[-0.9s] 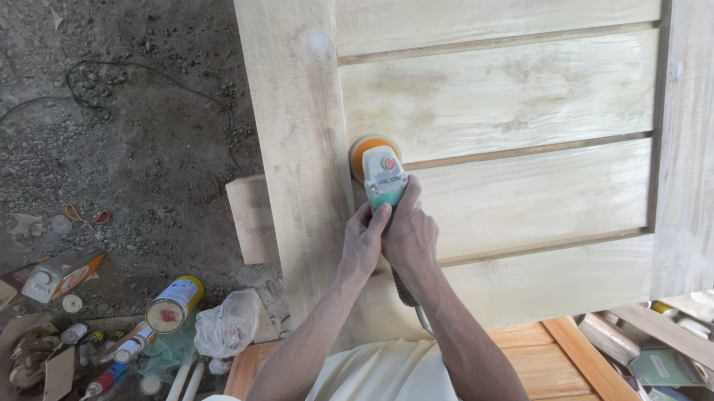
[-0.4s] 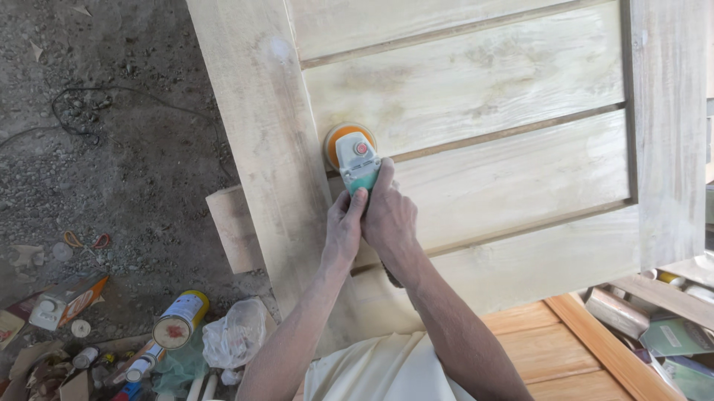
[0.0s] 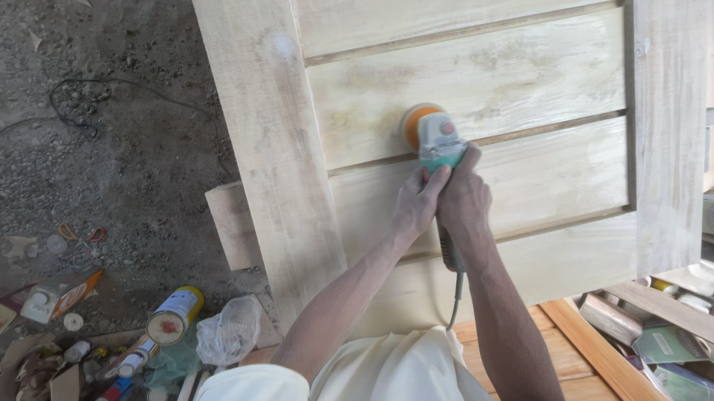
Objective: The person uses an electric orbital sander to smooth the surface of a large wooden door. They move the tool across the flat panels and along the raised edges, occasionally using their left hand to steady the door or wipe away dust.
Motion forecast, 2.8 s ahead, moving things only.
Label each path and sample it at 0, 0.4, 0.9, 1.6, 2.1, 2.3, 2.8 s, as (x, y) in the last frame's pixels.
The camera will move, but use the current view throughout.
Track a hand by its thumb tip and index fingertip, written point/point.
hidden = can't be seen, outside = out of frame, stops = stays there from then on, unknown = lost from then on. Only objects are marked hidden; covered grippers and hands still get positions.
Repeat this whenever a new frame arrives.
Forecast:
teal electric sander with orange disc: (440, 147) (356, 161) (496, 115) (456, 111) (375, 138) (405, 132) (346, 122)
left hand: (442, 168)/(440, 174) (362, 182)/(369, 170) (506, 135)/(495, 142) (462, 131)/(455, 143) (381, 159)/(389, 160) (413, 153)/(414, 161) (349, 143)/(360, 145)
right hand: (427, 170)/(469, 150) (368, 188)/(390, 155) (485, 138)/(526, 116) (441, 140)/(484, 116) (373, 170)/(407, 133) (395, 167)/(436, 131) (340, 158)/(375, 120)

